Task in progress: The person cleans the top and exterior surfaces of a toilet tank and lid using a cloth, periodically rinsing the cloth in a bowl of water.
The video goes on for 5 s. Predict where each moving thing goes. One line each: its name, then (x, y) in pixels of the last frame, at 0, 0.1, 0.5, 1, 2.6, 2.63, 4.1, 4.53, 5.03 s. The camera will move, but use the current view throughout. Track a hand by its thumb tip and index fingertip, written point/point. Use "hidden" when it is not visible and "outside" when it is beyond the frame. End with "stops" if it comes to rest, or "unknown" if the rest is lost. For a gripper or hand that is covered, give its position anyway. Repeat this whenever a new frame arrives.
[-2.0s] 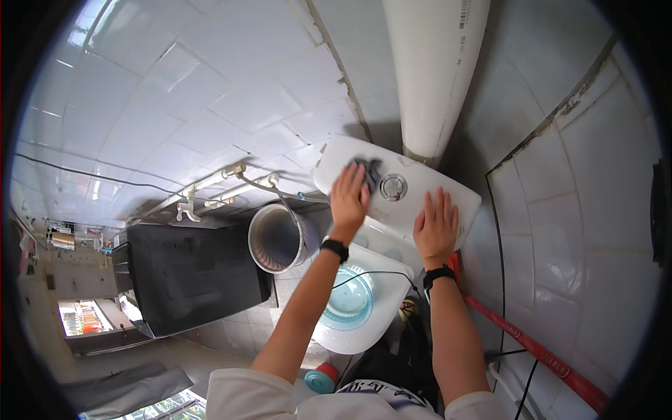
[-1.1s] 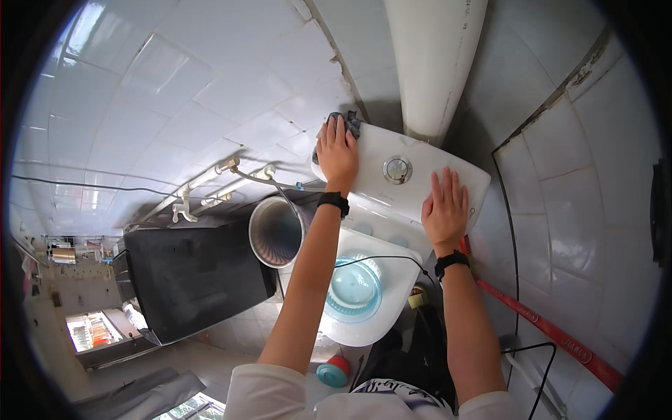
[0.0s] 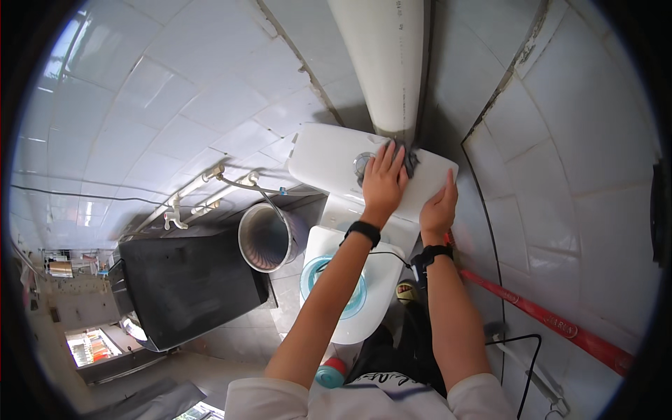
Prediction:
dark grey cleaning cloth: (405, 160) (405, 149) (424, 166) (412, 163) (367, 176) (373, 182) (345, 282) (312, 273) (336, 166)
left hand: (405, 173)/(406, 153) (403, 159)/(400, 140) (418, 176)/(421, 157) (406, 173)/(412, 157) (362, 193)/(361, 175) (365, 195)/(362, 176) (349, 290)/(352, 280) (302, 277)/(306, 270) (340, 185)/(341, 172)
right hand: (443, 190)/(451, 170) (441, 189)/(449, 169) (444, 190)/(451, 173) (443, 190)/(453, 175) (448, 195)/(457, 177) (447, 194)/(456, 177) (457, 184)/(466, 166) (451, 183)/(461, 167) (444, 187)/(454, 171)

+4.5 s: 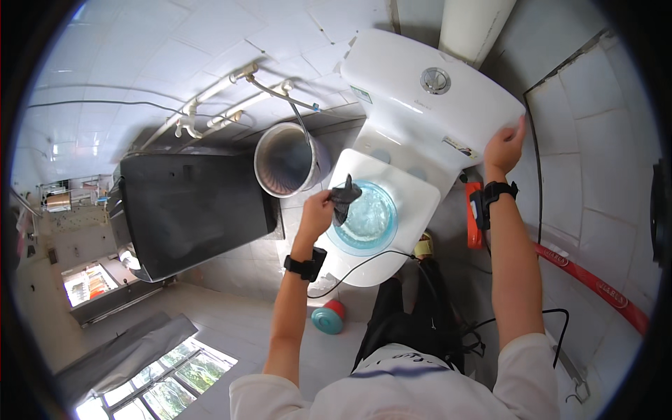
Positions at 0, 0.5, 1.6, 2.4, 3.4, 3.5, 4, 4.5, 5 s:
dark grey cleaning cloth: (343, 197) (399, 76) (403, 70) (466, 114) (371, 67) (365, 63) (403, 98) (390, 92) (378, 84)
left hand: (331, 200)/(336, 193) (401, 98)/(402, 84) (396, 64)/(393, 52) (463, 112)/(465, 94) (367, 70)/(355, 59) (362, 67)/(341, 61) (406, 93)/(375, 108) (387, 88)/(370, 102) (374, 78)/(356, 96)

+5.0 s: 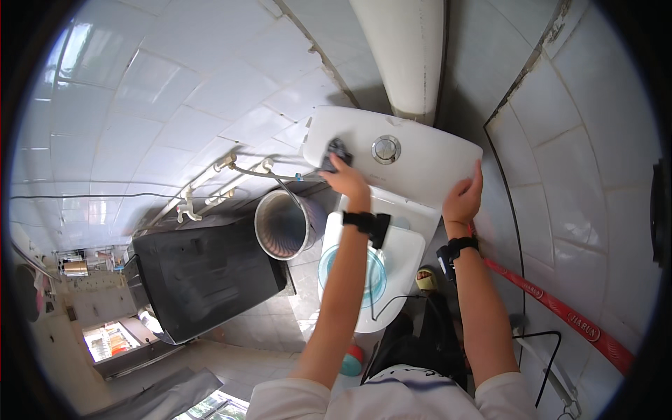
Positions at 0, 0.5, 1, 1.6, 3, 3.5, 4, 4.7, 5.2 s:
dark grey cleaning cloth: (336, 154) (376, 174) (325, 152) (347, 128) (445, 154) (438, 170) (340, 132) (336, 114) (324, 129)
left hand: (329, 152)/(320, 169) (368, 172)/(363, 178) (312, 152)/(312, 163) (348, 132)/(332, 120) (447, 152)/(439, 128) (440, 181)/(440, 159) (340, 138)/(324, 128) (340, 119)/(327, 107) (328, 135)/(314, 128)

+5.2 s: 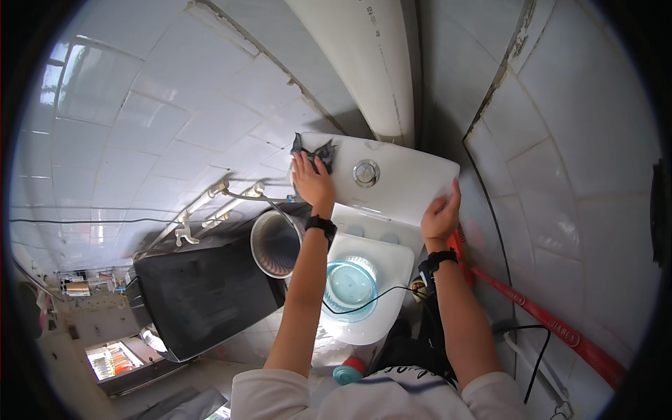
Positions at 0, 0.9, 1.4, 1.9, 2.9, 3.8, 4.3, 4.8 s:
dark grey cleaning cloth: (315, 153) (430, 180) (349, 184) (328, 274) (324, 263) (333, 165) (343, 172) (336, 181)
left hand: (319, 159)/(306, 152) (432, 192)/(432, 172) (343, 192)/(334, 179) (314, 275)/(326, 271) (319, 262)/(323, 256) (329, 166)/(337, 160) (338, 174)/(344, 171) (334, 180)/(339, 175)
right hand: (443, 199)/(454, 181) (445, 198)/(456, 180) (446, 197)/(457, 179) (443, 178)/(446, 160) (427, 170)/(425, 151) (426, 180)/(431, 158) stops

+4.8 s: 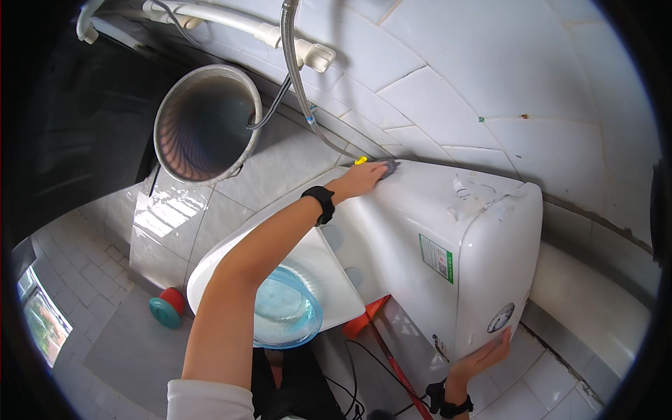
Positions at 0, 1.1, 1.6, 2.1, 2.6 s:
dark grey cleaning cloth: (388, 168) (463, 174) (385, 179) (289, 296) (268, 307)
left hand: (393, 170)/(394, 164) (450, 180)/(454, 171) (383, 170)/(384, 172) (299, 312)/(294, 290) (259, 323)/(250, 300)
right hand: (494, 343)/(510, 329) (496, 343)/(512, 329) (496, 336)/(511, 323) (501, 327)/(516, 317) (279, 326)/(280, 318)

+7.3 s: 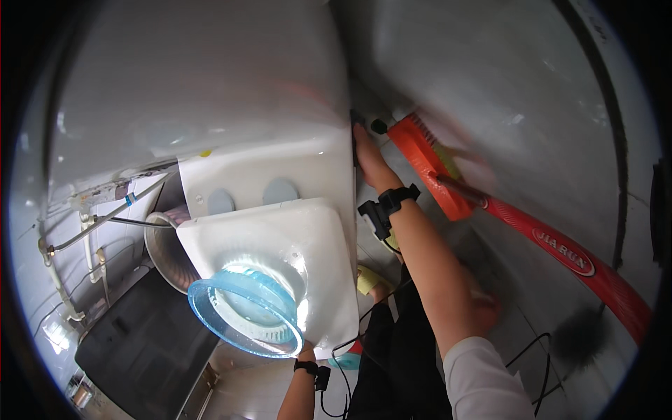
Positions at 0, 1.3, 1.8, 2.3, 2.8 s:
dark grey cleaning cloth: (356, 124) (371, 147) (234, 308) (260, 285) (217, 328)
right hand: (356, 118)/(348, 123) (395, 130)/(364, 120) (244, 323)/(250, 319) (275, 310)/(270, 300) (213, 335)/(223, 323)

